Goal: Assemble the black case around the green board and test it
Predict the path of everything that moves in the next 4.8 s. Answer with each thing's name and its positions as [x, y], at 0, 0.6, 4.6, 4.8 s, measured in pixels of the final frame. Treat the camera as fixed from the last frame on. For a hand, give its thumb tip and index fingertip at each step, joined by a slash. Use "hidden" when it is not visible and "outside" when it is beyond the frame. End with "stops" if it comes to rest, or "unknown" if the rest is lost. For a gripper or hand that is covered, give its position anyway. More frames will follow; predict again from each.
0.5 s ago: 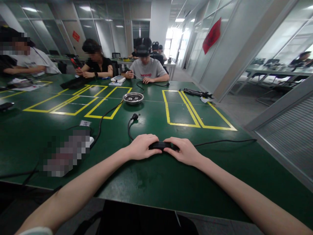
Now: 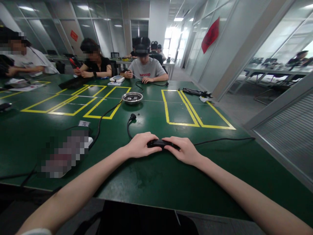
green circuit board with black power cord: [162, 144] [170, 135] [199, 126] [178, 136]
black plastic case cover: [162, 142] [169, 133] hidden hidden
black plastic case base: [162, 146] [168, 137] [191, 130] [175, 143]
left hand: [161, 149]/[157, 144] [159, 143]/[162, 131] [159, 148]/[161, 146] [161, 151]/[164, 142]
right hand: [165, 146]/[161, 142] [170, 139]/[164, 127] [194, 128]/[195, 125] [177, 141]/[173, 135]

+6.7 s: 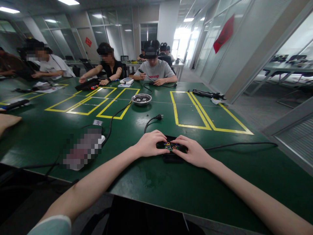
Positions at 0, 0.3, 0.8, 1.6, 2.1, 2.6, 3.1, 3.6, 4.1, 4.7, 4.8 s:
left hand: [169, 153]/[167, 145] [167, 151]/[165, 143] [163, 145]/[162, 145] [162, 150]/[162, 151] [162, 149]/[162, 149] [162, 148]/[162, 148] [160, 148]/[159, 150] [160, 147]/[159, 150] [160, 148]/[162, 144] [161, 148]/[164, 138] [161, 148]/[165, 138]
right hand: [172, 149]/[169, 145] [173, 149]/[170, 144] [173, 149]/[171, 145] [179, 152]/[179, 154] [179, 151]/[179, 154] [178, 148]/[179, 151] [179, 151]/[180, 155] [177, 142]/[173, 138] stops

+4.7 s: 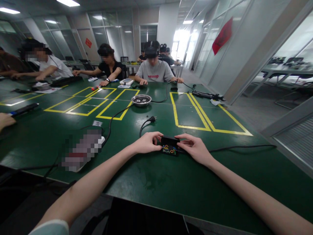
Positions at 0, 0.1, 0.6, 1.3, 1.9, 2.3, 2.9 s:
black plastic case cover: [169, 142] [169, 141] [169, 144] [168, 148] [170, 149] [167, 145] [171, 146]
left hand: [161, 149]/[164, 139] [161, 149]/[164, 139] [160, 149]/[163, 143] [164, 155]/[165, 146] [167, 155]/[164, 149] [172, 147]/[166, 148] [171, 152]/[167, 147]
right hand: [176, 144]/[174, 139] [176, 144]/[173, 139] [176, 148]/[176, 147] [174, 154]/[167, 147] [172, 154]/[167, 148] [178, 150]/[167, 143] [173, 151]/[169, 146]

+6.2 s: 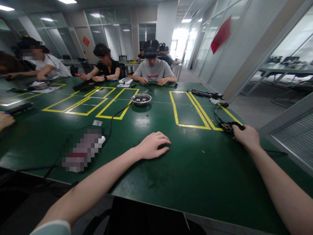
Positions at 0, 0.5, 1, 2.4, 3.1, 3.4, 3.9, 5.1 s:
green circuit board with black power cord: [228, 127] [231, 125] [221, 126] [173, 149] [172, 150] [171, 146] [170, 140] [172, 149]
black plastic case base: [227, 131] [223, 125] [214, 127] [172, 151] stops
left hand: [168, 149]/[171, 146] [168, 149]/[170, 147] [168, 149]/[170, 148] [168, 163]/[171, 143] [169, 154]/[169, 145] [162, 143]/[163, 143] [160, 141]/[161, 141] [162, 150]/[164, 149]
right hand: [233, 124]/[236, 127] [224, 125]/[230, 125] [217, 128]/[221, 126] [175, 153]/[171, 147] [172, 156]/[167, 145] [175, 150]/[169, 143] [180, 140]/[176, 138] [180, 147]/[179, 150]

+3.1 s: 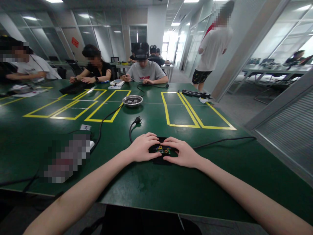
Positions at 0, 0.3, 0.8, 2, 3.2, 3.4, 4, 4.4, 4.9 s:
green circuit board with black power cord: [164, 151] [163, 147] [162, 141] [164, 149] stops
left hand: [161, 155]/[161, 146] [154, 144]/[154, 144] [151, 143]/[153, 142] [154, 151]/[156, 150] [154, 148]/[156, 148] [154, 148]/[156, 149] [152, 147]/[156, 148] [151, 147]/[152, 150] [152, 140]/[155, 139]
right hand: [164, 157]/[159, 146] [166, 151]/[160, 144] [171, 141]/[168, 139] [171, 147]/[171, 150] [172, 153]/[170, 151] [171, 153]/[169, 151] [172, 151]/[170, 150] [172, 150]/[171, 151] [172, 137]/[169, 132]

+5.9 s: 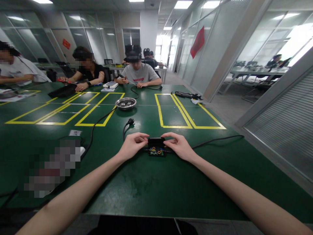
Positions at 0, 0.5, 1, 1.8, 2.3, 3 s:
black plastic case cover: [156, 142] [156, 143] [155, 149] [156, 151] stops
left hand: [149, 142]/[150, 138] [147, 142]/[149, 139] [147, 144]/[150, 145] [154, 159]/[153, 150] [156, 160]/[153, 155] [159, 160]/[153, 152]
right hand: [162, 143]/[160, 138] [163, 144]/[161, 140] [162, 155]/[162, 152] [159, 158]/[154, 150] [158, 161]/[161, 157] [160, 158]/[157, 151]

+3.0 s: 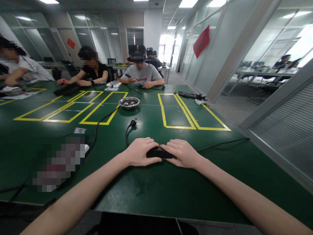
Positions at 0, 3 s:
green circuit board with black power cord: [160, 153] [211, 125]
black plastic case base: [160, 157] [208, 128]
left hand: [162, 160]/[156, 152] [156, 151]/[159, 149]
right hand: [163, 157]/[160, 150] [210, 122]/[214, 122]

